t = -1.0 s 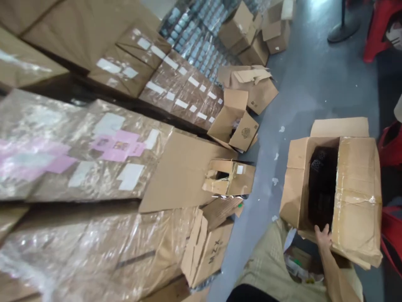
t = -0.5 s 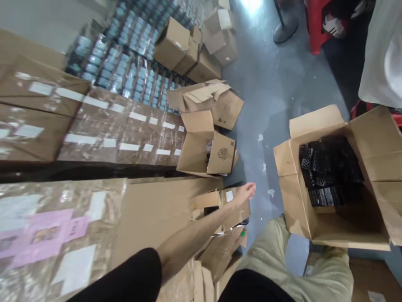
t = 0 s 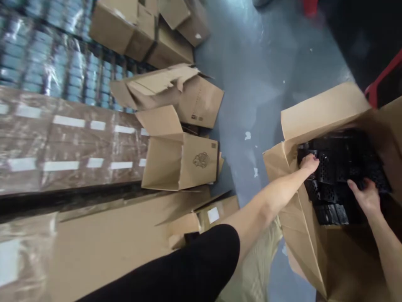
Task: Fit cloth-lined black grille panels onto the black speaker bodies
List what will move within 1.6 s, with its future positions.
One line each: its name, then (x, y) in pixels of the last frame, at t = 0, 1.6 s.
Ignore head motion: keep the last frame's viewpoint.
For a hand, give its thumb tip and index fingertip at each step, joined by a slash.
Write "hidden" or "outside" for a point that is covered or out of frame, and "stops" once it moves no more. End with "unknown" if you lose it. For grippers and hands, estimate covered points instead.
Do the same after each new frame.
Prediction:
bunch of black plastic speaker parts: (339, 166) (339, 189)
left hand: (325, 167)/(323, 166) (318, 175)/(319, 169)
right hand: (348, 183)/(362, 181) (357, 209)/(362, 211)

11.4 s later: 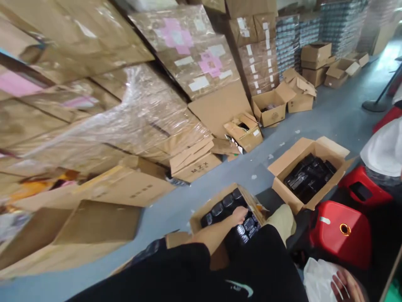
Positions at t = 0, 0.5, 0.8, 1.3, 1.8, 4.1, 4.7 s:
stack of black perforated grille panels: hidden hidden hidden hidden (305, 171) (280, 155) (280, 154)

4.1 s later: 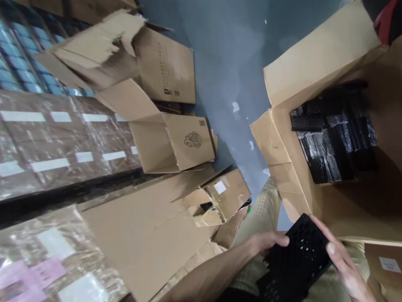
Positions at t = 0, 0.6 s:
right hand: (332, 245)/(319, 219) (322, 237)/(311, 218)

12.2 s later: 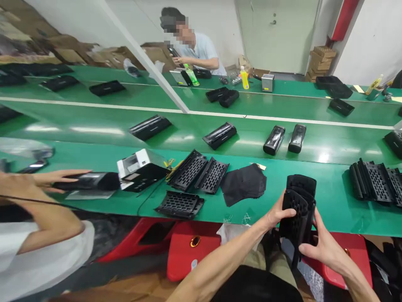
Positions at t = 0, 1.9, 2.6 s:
stack of black perforated grille panels: (298, 216) (344, 176) (339, 176)
right hand: (303, 239)/(312, 203) (346, 170)/(351, 168) (341, 171)/(347, 173)

